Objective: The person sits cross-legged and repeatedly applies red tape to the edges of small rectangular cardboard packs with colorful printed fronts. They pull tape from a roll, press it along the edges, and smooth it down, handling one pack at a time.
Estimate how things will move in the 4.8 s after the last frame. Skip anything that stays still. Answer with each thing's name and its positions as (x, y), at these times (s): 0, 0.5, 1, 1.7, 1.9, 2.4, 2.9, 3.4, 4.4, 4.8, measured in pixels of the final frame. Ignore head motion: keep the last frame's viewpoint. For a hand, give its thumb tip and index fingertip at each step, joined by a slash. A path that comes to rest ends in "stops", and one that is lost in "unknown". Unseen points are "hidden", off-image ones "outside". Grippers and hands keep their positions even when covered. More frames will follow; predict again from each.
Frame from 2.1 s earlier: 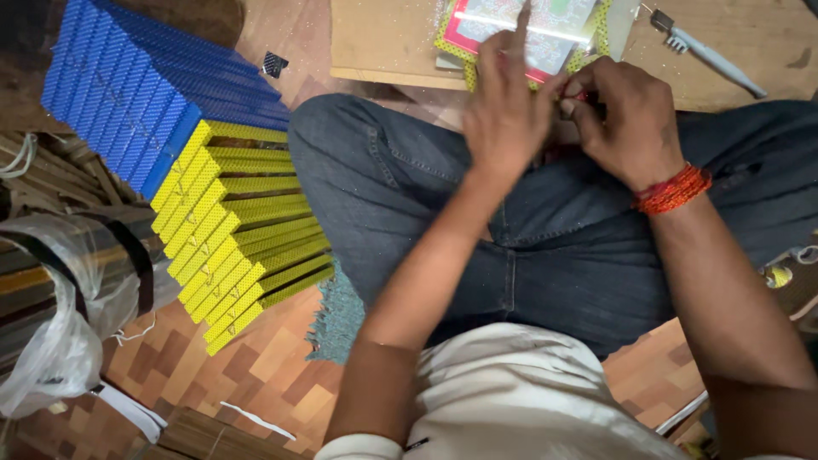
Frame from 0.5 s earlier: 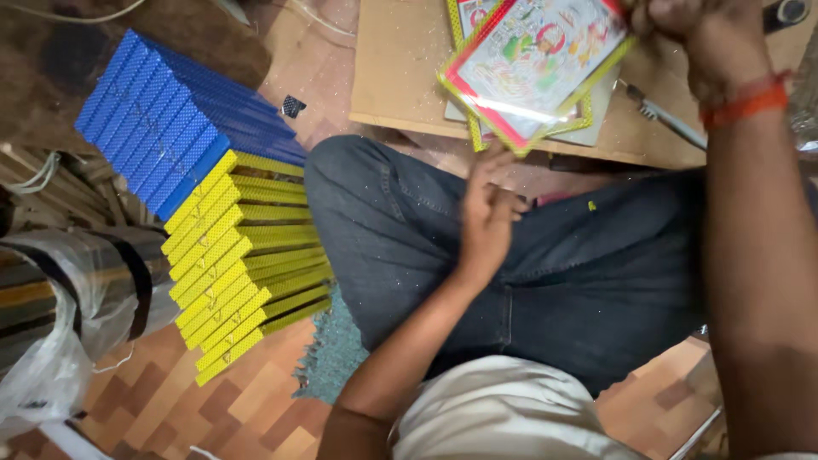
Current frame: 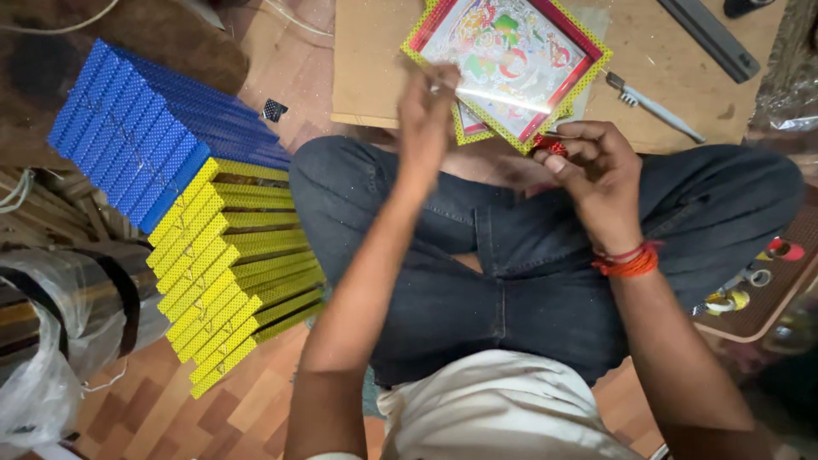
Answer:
yellow-edged picture pack: (506, 54) (518, 54) (522, 53) (521, 53) (523, 57) (530, 68) (523, 70) (512, 64) (498, 59) (500, 59)
red tape roll: (550, 147) (563, 157) (559, 155) (555, 152) (553, 151) (569, 158) (583, 122) (593, 110) (537, 154) hidden
left hand: (452, 87)/(458, 75) (460, 70)/(454, 70) (424, 37)/(417, 39) (417, 38)/(380, 20) (529, 121)/(477, 69) (524, 167)/(538, 120) (512, 180)/(528, 135) (474, 160)/(465, 126) (481, 128)/(475, 129) (429, 77)/(420, 82)
right hand: (553, 157)/(562, 129) (550, 160)/(555, 149) (547, 148)/(544, 139) (544, 152)/(543, 142) (548, 155)/(549, 145) (558, 161)/(569, 154) (584, 126)/(596, 118) (602, 106)/(606, 93) (529, 166)/(532, 146) (534, 147)/(530, 136)

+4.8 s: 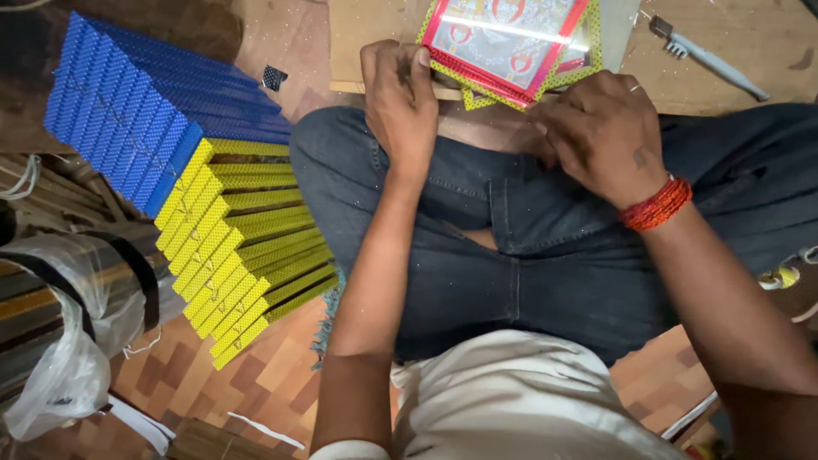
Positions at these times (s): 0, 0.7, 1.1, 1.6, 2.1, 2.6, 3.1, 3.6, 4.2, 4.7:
yellow-edged picture pack: (504, 26) (501, 29) (503, 30) (511, 41) (509, 33) (505, 37) (509, 34) outside outside hidden
yellow-edged picture pack: (575, 54) (575, 54) (575, 54) (575, 54) (575, 54) (575, 54) (575, 54) (575, 54) (575, 54) outside
red tape roll: hidden hidden hidden (560, 120) (558, 110) (557, 111) (581, 94) (572, 86) (574, 65) (592, 76)
left hand: (423, 51)/(413, 55) (439, 54)/(407, 42) (420, 37)/(376, 9) (508, 87)/(431, 30) (506, 143)/(516, 89) (512, 144)/(519, 93) (445, 89)/(415, 71) (354, 5)/(351, 14) outside outside
right hand: (544, 128)/(539, 115) (542, 124)/(543, 114) (539, 124)/(537, 110) (547, 125)/(555, 115) (549, 120)/(566, 90) (548, 120)/(565, 88) (586, 87)/(604, 51) (583, 85)/(597, 35) (583, 66)/(598, 17) (593, 74)/(619, 28)

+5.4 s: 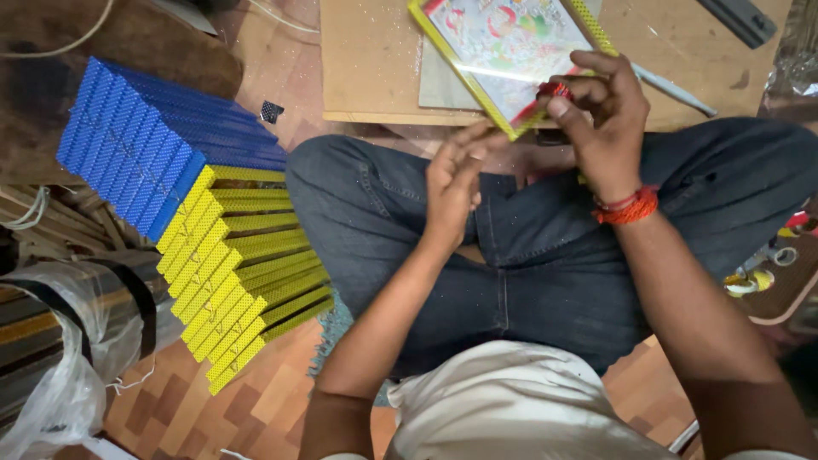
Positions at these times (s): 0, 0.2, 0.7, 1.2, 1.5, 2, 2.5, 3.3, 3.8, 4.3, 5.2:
yellow-edged picture pack: (514, 38) (515, 40) (515, 40) (522, 43) (523, 46) (521, 42) (523, 46) (524, 56) (511, 49) (522, 29) (515, 29)
red tape roll: (553, 93) (531, 121) (534, 146) hidden hidden hidden (536, 139) (546, 135) (586, 93) (520, 146) hidden
left hand: (483, 149)/(485, 120) (499, 139)/(507, 123) (444, 53)/(438, 48) (416, 15)/(404, 21) (418, 16)/(405, 27) (419, 5)/(391, 3) (517, 122)/(499, 67) (501, 156)/(517, 112) (486, 162)/(488, 135) (445, 106)/(444, 88) (429, 50)/(420, 52)
right hand: (553, 102)/(577, 62) (532, 133)/(553, 83) (523, 148)/(528, 136) (528, 141)/(528, 128) (526, 142)/(527, 127) (528, 141)/(523, 125) (537, 150)/(545, 142) (539, 136)/(558, 129) (591, 84)/(599, 75) (520, 158)/(532, 134) (511, 140)/(507, 124)

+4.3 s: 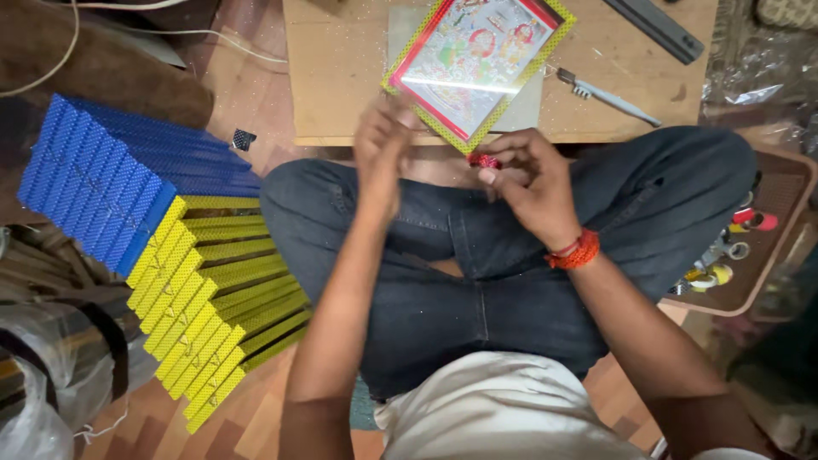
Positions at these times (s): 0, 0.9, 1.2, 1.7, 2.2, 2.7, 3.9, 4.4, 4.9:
yellow-edged picture pack: (479, 54) (473, 54) (471, 57) (471, 55) (466, 68) (465, 75) hidden (460, 82) (462, 68)
red tape roll: (486, 161) hidden hidden hidden (488, 152) (488, 153) hidden (509, 161) (488, 158)
left hand: (413, 127)/(411, 109) (395, 75)/(386, 77) (394, 74)/(387, 75) (390, 66)/(354, 37) (474, 138)/(425, 74) (459, 170)/(460, 125) (446, 173)/(443, 142) (370, 94)/(360, 69) (474, 149)/(476, 148)
right hand: (486, 172)/(496, 149) (477, 155)/(472, 141) (475, 154)/(469, 141) (476, 155)/(470, 140) (479, 156)/(486, 142) (478, 157)/(491, 124) unknown

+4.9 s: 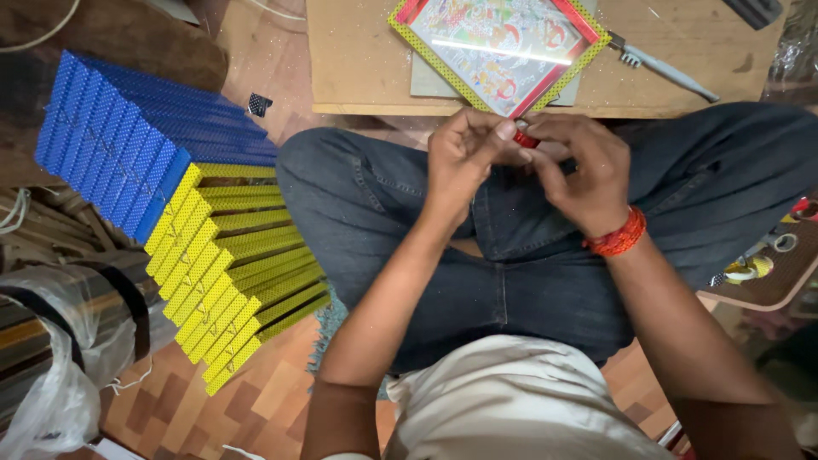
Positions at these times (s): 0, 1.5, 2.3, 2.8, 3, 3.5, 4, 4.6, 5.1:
yellow-edged picture pack: (501, 32) (503, 35) (507, 50) (506, 47) (504, 49) (497, 52) (503, 39) stops
red tape roll: (524, 137) hidden (531, 144) (533, 140) (546, 132) (580, 91) (504, 146) hidden hidden
left hand: (508, 126)/(510, 124) (406, 14)/(367, 4) (502, 141)/(498, 92) (500, 161)/(513, 117) (492, 168)/(507, 125) (481, 170)/(482, 149) (450, 118)/(456, 106) (421, 64)/(416, 62) (421, 48)/(412, 47)
right hand: (533, 148)/(539, 129) (520, 148)/(516, 131) (530, 155)/(542, 147) (534, 148)/(544, 133) (540, 138)/(560, 134) (583, 85)/(600, 79) (510, 160)/(523, 134) (512, 148)/(514, 135) (516, 136)/(508, 121)

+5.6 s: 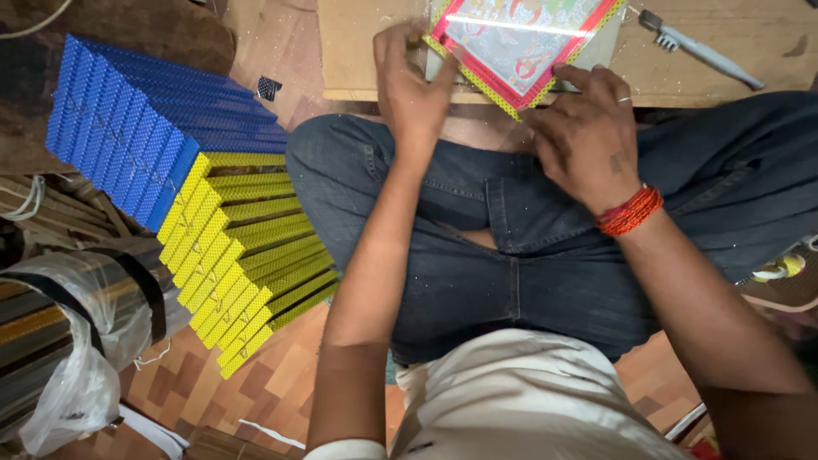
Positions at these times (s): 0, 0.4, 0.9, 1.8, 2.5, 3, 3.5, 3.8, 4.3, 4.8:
yellow-edged picture pack: (524, 26) (529, 26) (539, 22) (531, 34) (536, 21) outside outside outside hidden hidden
red tape roll: hidden hidden (556, 131) (552, 126) (579, 106) (561, 103) (561, 97) (564, 87) (562, 106) hidden
left hand: (455, 43)/(428, 24) (442, 25)/outside (529, 114)/(512, 57) (507, 146)/(527, 96) (432, 57)/(414, 44) (363, 47)/(355, 44) outside outside (355, 88)/(325, 56) (303, 340)/(224, 313)
right hand: (539, 134)/(531, 119) (540, 133)/(531, 115) (551, 139)/(555, 123) (548, 131)/(560, 115) (590, 92)/(595, 76) (573, 93)/(577, 61) (572, 84)/(574, 55) (577, 77)/(581, 46) (571, 102)/(585, 72) unknown

